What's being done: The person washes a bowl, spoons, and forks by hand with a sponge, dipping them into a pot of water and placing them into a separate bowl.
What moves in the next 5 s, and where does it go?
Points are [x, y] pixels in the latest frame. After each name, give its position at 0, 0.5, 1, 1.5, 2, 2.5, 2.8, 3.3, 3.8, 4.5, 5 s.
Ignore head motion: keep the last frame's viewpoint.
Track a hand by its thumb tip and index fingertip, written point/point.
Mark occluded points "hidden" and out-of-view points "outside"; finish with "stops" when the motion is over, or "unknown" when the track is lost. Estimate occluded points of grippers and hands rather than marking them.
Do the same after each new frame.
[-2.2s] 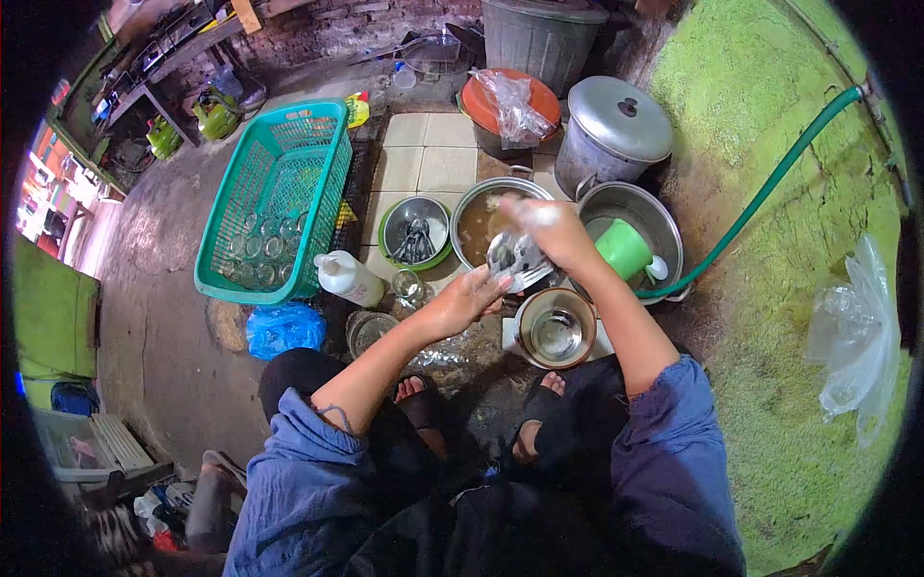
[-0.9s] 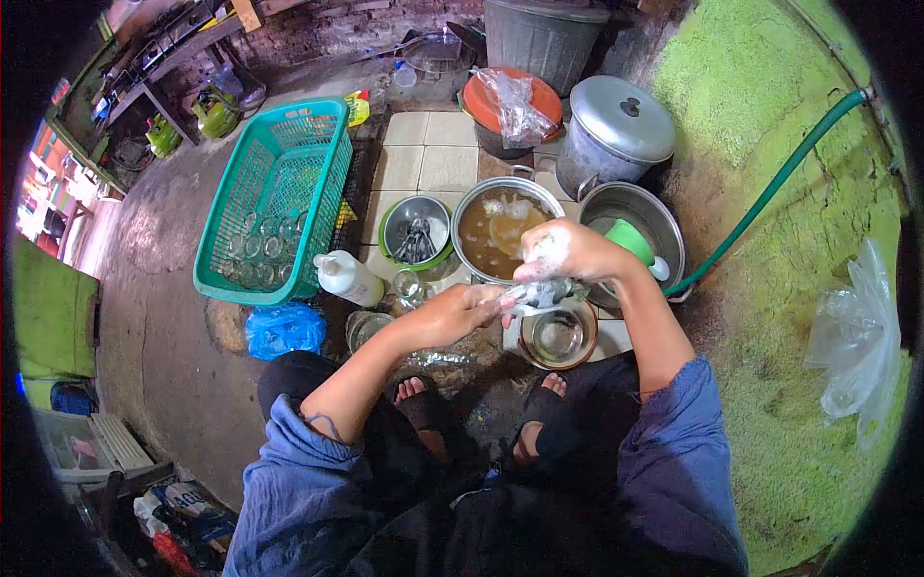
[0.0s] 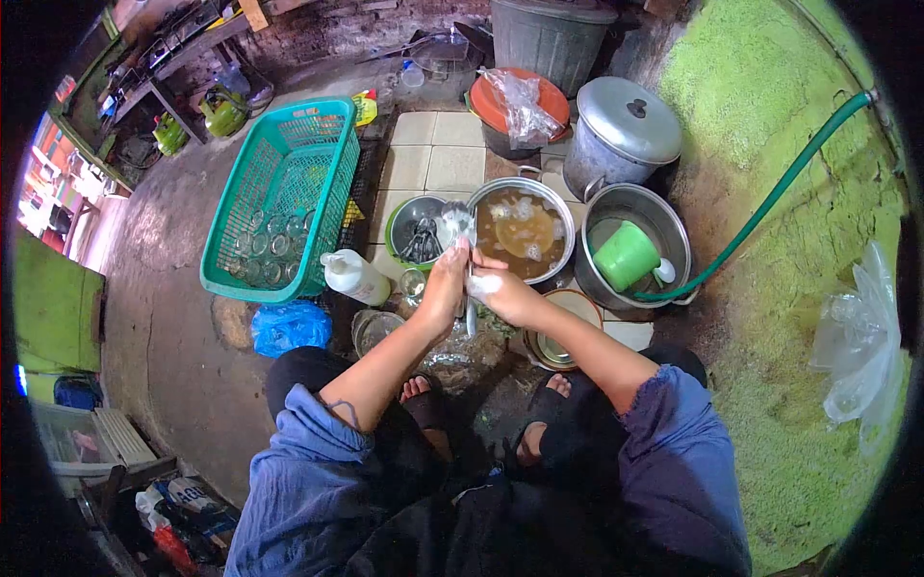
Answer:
soapy green sponge: [488, 300] [485, 353] [569, 258] [586, 263] [591, 264] [588, 248] [547, 256] [533, 312] [510, 304] [525, 242] [523, 238]
bunch of metal spoons: [459, 254] [430, 256] [426, 231] hidden hidden hidden hidden hidden hidden hidden hidden
bunch of spoons and forks: hidden hidden hidden hidden hidden [518, 250] [511, 255] [508, 301] [486, 239] [519, 283] [504, 235]
left hand: [462, 240]/[480, 260] [424, 237]/[442, 259] [424, 237]/[418, 236] [488, 272]/[484, 262] [502, 282]/[498, 281] [500, 257]/[497, 254] [491, 261]/[488, 258] [497, 303]/[498, 268] [509, 249]/[524, 248] [529, 295]/[533, 303] [505, 255]/[512, 251]
right hand: [465, 295]/[460, 279] [460, 336]/[472, 348] [559, 258]/[574, 259] [578, 259]/[593, 260] [584, 262]/[595, 255] [583, 247]/[595, 250] [542, 258]/[545, 228] [521, 326]/[533, 319] [490, 290]/[498, 291] [505, 260]/[496, 239] [503, 263]/[509, 239]

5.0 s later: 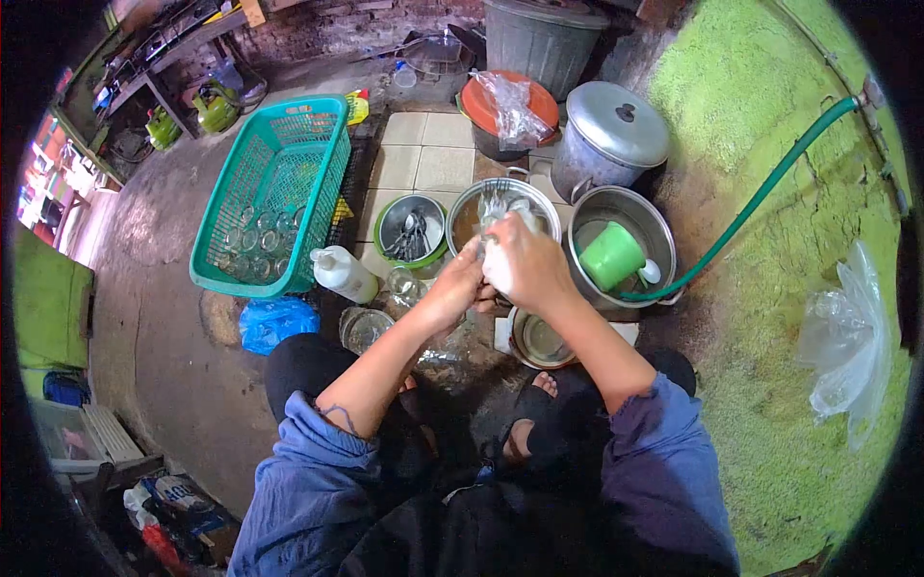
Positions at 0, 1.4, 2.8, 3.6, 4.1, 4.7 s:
soapy green sponge: [511, 234] [539, 225] [577, 217] [569, 222] [491, 303] [472, 323]
bunch of spoons and forks: [492, 231] [495, 237] [520, 277] [530, 292] [455, 229] [448, 256]
left hand: [493, 250]/[500, 246] [487, 245]/[506, 258] [505, 284]/[488, 295] [514, 301]/[501, 311] [473, 239]/[484, 236] [456, 259]/[462, 262]
right hand: [491, 257]/[497, 234] [526, 223]/[532, 229] [553, 242]/[552, 213] [558, 268]/[549, 227] [473, 315]/[472, 295] [456, 290]/[446, 300]

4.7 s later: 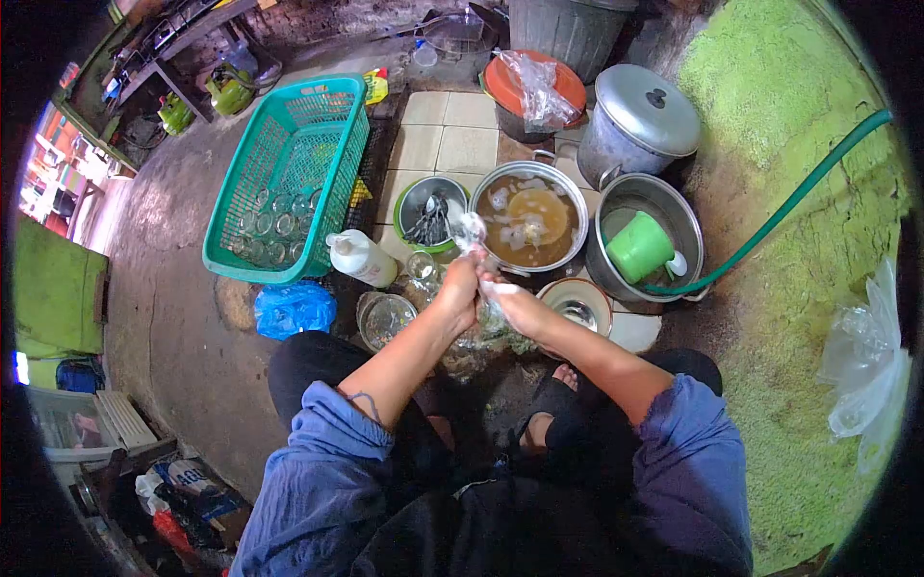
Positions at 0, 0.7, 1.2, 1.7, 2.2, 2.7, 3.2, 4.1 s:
soapy green sponge: [495, 317] [581, 268] [609, 269] [615, 273] [610, 280] [608, 278] [610, 274] [614, 269]
bunch of spoons and forks: [471, 245] [433, 216] hidden hidden hidden hidden hidden hidden
left hand: [480, 249]/[486, 253] [436, 231]/[436, 224] [518, 265]/[514, 261] [557, 258]/[556, 242] [550, 253]/[551, 252] [548, 250]/[546, 250] [539, 250]/[538, 251] [542, 232]/[550, 220]
right hand: [479, 283]/[468, 291] [574, 256]/[590, 266] [607, 255]/[620, 263] [619, 266]/[626, 274] [609, 270]/[617, 273] [607, 269]/[616, 272] [609, 265]/[617, 268] [613, 264]/[620, 264]

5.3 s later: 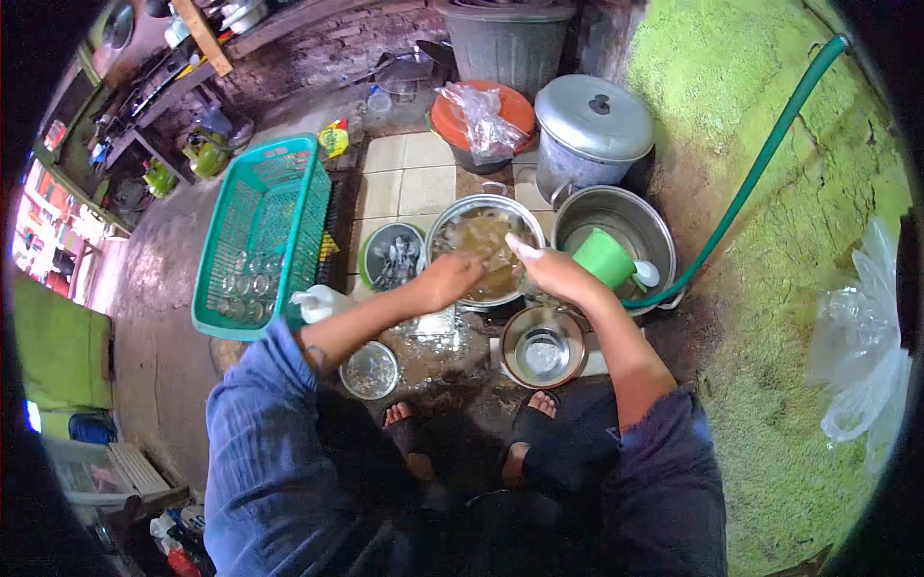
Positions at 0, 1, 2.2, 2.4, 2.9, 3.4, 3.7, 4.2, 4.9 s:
soapy green sponge: [523, 250] [467, 299] [441, 304] [465, 261] [464, 281] [460, 283] [448, 320] [456, 313] [477, 254]
bunch of spoons and forks: [492, 263] [446, 297] [437, 348] [458, 330] [429, 312] [448, 330] [443, 345] [446, 345] [459, 306]
left hand: [484, 269]/[478, 274] [435, 355]/[420, 332] [454, 349]/[455, 366] [460, 340]/[467, 352] [434, 313]/[459, 323] [447, 340]/[451, 357] [456, 349]/[459, 366] [454, 345]/[444, 358] [451, 320]/[477, 334]
right hand: [509, 253]/[517, 264] [436, 296]/[437, 316] [420, 308]/[420, 290] [441, 256]/[452, 247] [439, 288]/[441, 284] [462, 304]/[438, 268] [440, 333]/[430, 329] [448, 333]/[443, 324] [456, 273]/[465, 260]

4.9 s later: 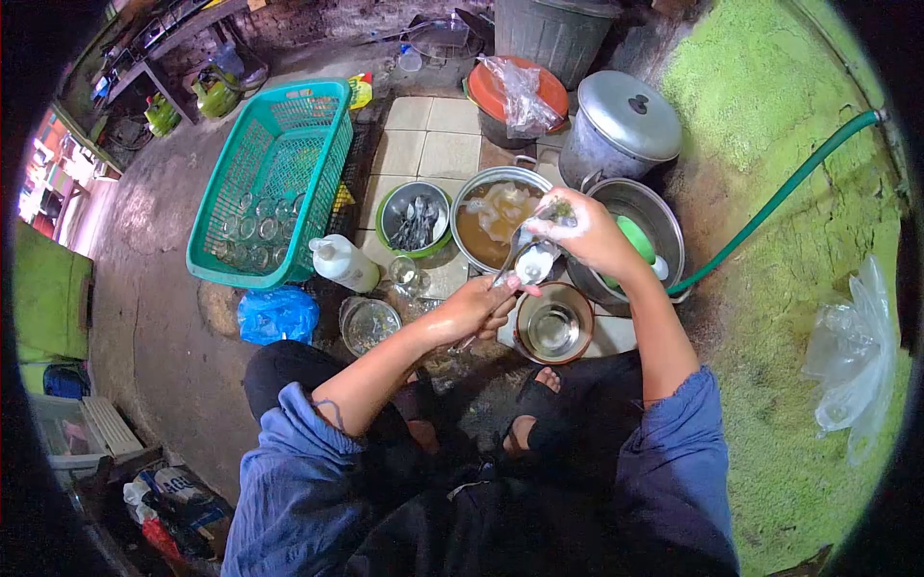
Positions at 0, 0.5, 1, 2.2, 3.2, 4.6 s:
soapy green sponge: [554, 218] [551, 218] [496, 298] [554, 293] [551, 282] [562, 248]
bunch of spoons and forks: [523, 267] [504, 251] [475, 225] [430, 211] hidden hidden
left hand: [516, 279]/[534, 297] [502, 264]/[502, 287] [487, 229]/[499, 253] [429, 215]/[424, 212] [513, 244]/[508, 244] [464, 196]/[464, 202]
right hand: [532, 233]/[539, 222] [524, 229]/[537, 220] [478, 270]/[470, 279] [552, 285]/[571, 291] [553, 280]/[567, 285] [566, 268]/[559, 233]

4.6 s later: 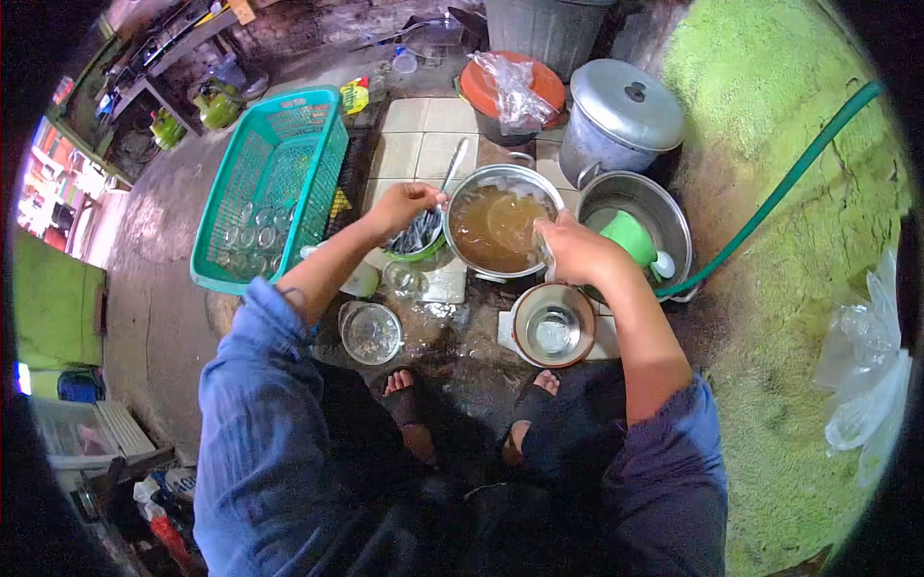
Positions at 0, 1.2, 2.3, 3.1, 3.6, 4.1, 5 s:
soapy green sponge: [544, 248] [366, 241] [486, 229] [530, 191] [465, 279] [472, 313] [543, 261]
metal fork: [450, 170] [334, 182] [519, 283] [487, 233] [444, 233] [400, 227] hidden
left hand: [443, 198]/[445, 204] [330, 197]/[335, 211] [488, 274]/[474, 244] [477, 248]/[495, 254] [448, 234]/[464, 254] [391, 213]/[404, 223] [487, 239]/[500, 235]
right hand: [549, 270]/[542, 233] [356, 232]/[347, 233] [468, 224]/[465, 217] [501, 201]/[517, 172] [453, 271]/[458, 273] [467, 315]/[484, 318] [541, 261]/[551, 258]

